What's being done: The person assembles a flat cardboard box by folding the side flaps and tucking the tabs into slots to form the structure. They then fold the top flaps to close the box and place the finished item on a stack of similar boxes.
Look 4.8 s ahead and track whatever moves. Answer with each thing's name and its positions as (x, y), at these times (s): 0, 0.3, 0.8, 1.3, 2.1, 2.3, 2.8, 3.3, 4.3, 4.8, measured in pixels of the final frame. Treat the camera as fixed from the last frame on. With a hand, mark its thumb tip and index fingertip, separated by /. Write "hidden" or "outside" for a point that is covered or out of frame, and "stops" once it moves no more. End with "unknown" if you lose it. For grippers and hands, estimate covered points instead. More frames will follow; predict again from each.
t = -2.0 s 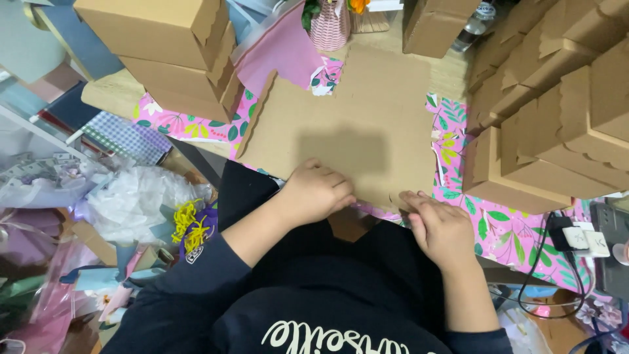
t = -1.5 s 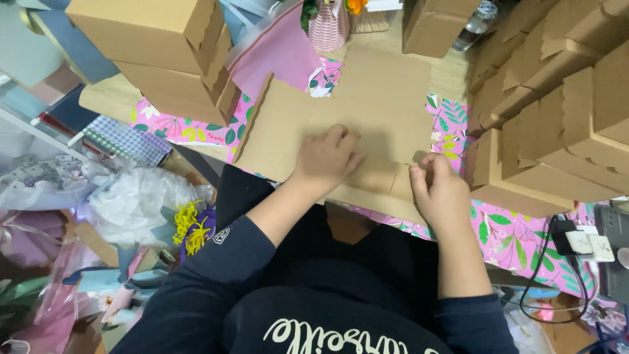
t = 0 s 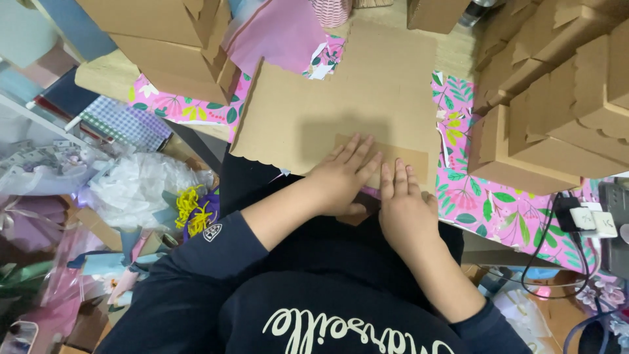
left hand: (360, 210)/(379, 154) (329, 200)/(342, 147) (321, 178)/(318, 165) (323, 155)/(324, 141) (339, 176)/(345, 155) (342, 178)/(346, 153) (353, 194)/(361, 157) (351, 185)/(363, 156) (346, 189)/(354, 155) (338, 192)/(343, 152)
right hand: (386, 210)/(387, 169) (385, 211)/(388, 167) (358, 191)/(365, 160) (340, 162)/(358, 123) (343, 209)/(344, 159) (350, 216)/(360, 173) (384, 192)/(410, 156) (382, 192)/(401, 158) (381, 207)/(412, 158) (383, 205)/(431, 159)

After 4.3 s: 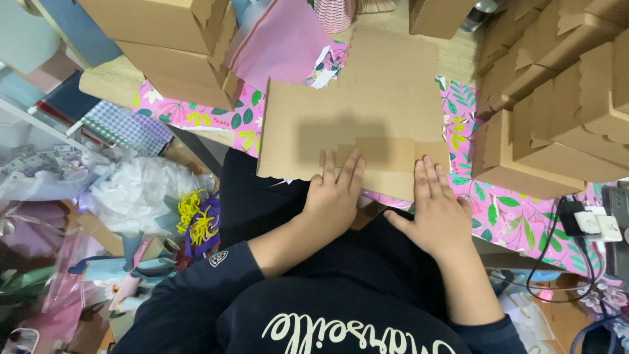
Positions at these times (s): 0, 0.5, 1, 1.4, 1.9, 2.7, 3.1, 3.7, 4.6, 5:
brown cardboard box blank: (354, 128) (352, 128) (354, 123) (354, 122) (345, 118) (347, 116) (348, 114) (348, 111) (343, 105) (340, 109)
left hand: (352, 194)/(360, 161) (344, 198)/(349, 158) (287, 194)/(286, 164) (276, 181)/(275, 158) (263, 177)/(259, 162) (277, 177)/(269, 165) (274, 160)/(269, 161) (289, 165)/(288, 158) (258, 159)/(262, 152) (263, 151)/(259, 141)
right hand: (388, 212)/(418, 164) (390, 210)/(437, 164) (392, 203)/(435, 164) (322, 196)/(318, 184) (312, 173)/(309, 164) (312, 174)/(314, 165) (317, 161)/(321, 155) (304, 167)/(305, 158) (305, 172)/(304, 156) (303, 172)/(300, 155)

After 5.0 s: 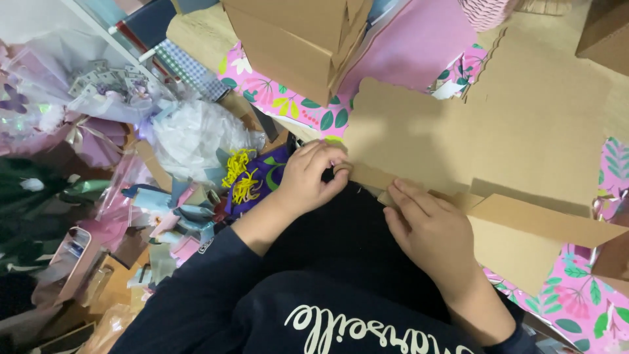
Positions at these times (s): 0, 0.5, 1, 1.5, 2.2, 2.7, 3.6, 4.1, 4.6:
brown cardboard box blank: (464, 152) (464, 154) (465, 158) (471, 183) (547, 280) (494, 260) (446, 178) (441, 171) (451, 164)
left hand: (349, 169)/(348, 157) (351, 179)/(350, 173) (348, 178)/(348, 178) (373, 229)/(347, 203) (429, 192)/(443, 135) (418, 180)/(407, 182) (392, 238)/(398, 195) (465, 243)/(480, 220) (494, 220)/(518, 228)
right hand: (389, 208)/(392, 189) (386, 206)/(390, 189) (383, 214)/(384, 195) (401, 219)/(409, 201) outside (583, 350)/outside (527, 265)/(528, 252) (525, 268)/(535, 255) (546, 241)/(554, 242)

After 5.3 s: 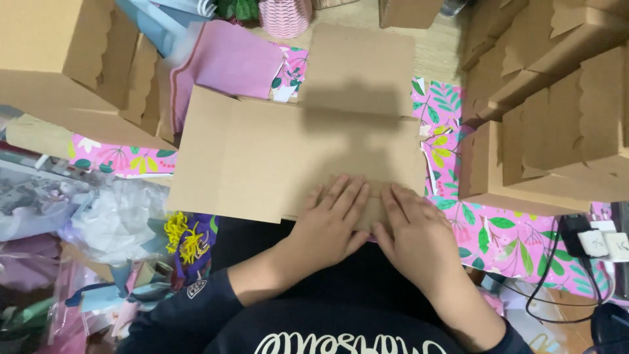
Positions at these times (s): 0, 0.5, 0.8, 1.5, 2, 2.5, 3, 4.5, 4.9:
brown cardboard box blank: (300, 157) (303, 154) (298, 154) (295, 145) (311, 135) (301, 142) (301, 146) (294, 145) (296, 166)
left hand: (368, 233)/(369, 188) (282, 225)/(282, 190) (285, 218)/(285, 200) (277, 161)/(286, 158) (292, 149)/(286, 147) (308, 212)/(293, 166) (304, 233)/(293, 168) (228, 180)/(203, 156) (256, 247)/(245, 223)
right hand: (377, 218)/(387, 190) (391, 213)/(402, 182) (357, 207)/(362, 174) (321, 172)/(311, 148) (322, 153)/(326, 143) (312, 201)/(317, 165) (310, 212)/(310, 171) (267, 237)/(275, 172) (278, 253)/(291, 186)

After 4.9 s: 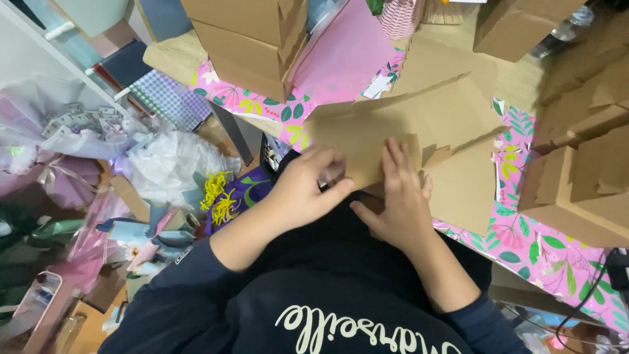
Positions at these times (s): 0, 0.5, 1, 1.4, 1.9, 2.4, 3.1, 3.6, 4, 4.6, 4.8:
brown cardboard box blank: (403, 128) (412, 151) (415, 156) (411, 144) (414, 145) (412, 171) (427, 166) (427, 157) (430, 145) (441, 142) (441, 140)
left hand: (354, 184)/(345, 165) (305, 142)/(321, 109) (353, 190)/(366, 144) (342, 169)/(329, 122) (359, 194)/(353, 145) (371, 244)/(379, 208) (368, 210)/(381, 185) (370, 204)/(376, 178) (374, 190)/(388, 158) (379, 152)/(376, 143) (408, 203)/(409, 188)
right hand: (353, 205)/(384, 148) (436, 194)/(448, 175) (453, 155)/(447, 142) (465, 237)/(476, 167) (432, 241)/(458, 200) (429, 285)/(445, 227) (409, 269)/(424, 225) (440, 234)/(451, 204) (464, 212)/(470, 196) (454, 197)/(447, 180) (429, 200)/(437, 177)

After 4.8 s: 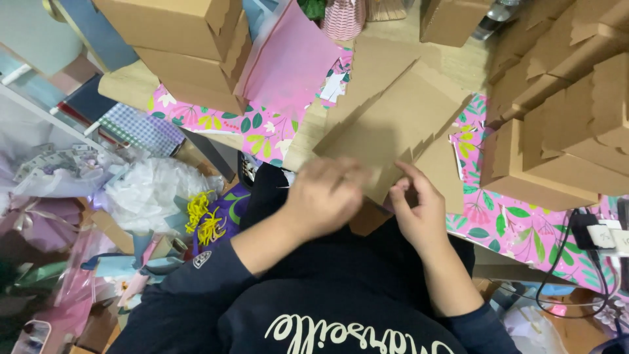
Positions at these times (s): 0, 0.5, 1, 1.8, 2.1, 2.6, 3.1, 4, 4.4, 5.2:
brown cardboard box blank: (391, 128) (381, 121) (387, 114) (388, 117) (388, 115) stops
left hand: (364, 192)/(363, 177) (383, 188)/(379, 175) (395, 189)/(384, 181) (389, 190)/(378, 183) (391, 190)/(386, 177) (390, 192)/(385, 178) (385, 190)/(383, 179) (382, 192)/(386, 179) (381, 188)/(388, 177) (387, 170)/(387, 177)
right hand: (393, 188)/(397, 164) (405, 192)/(421, 164) (407, 190)/(415, 176) (400, 192)/(405, 197) (399, 189)/(405, 200) (398, 191)/(407, 204) (397, 189)/(402, 200) (390, 185)/(415, 177) (394, 181)/(424, 182) (411, 186)/(405, 183)

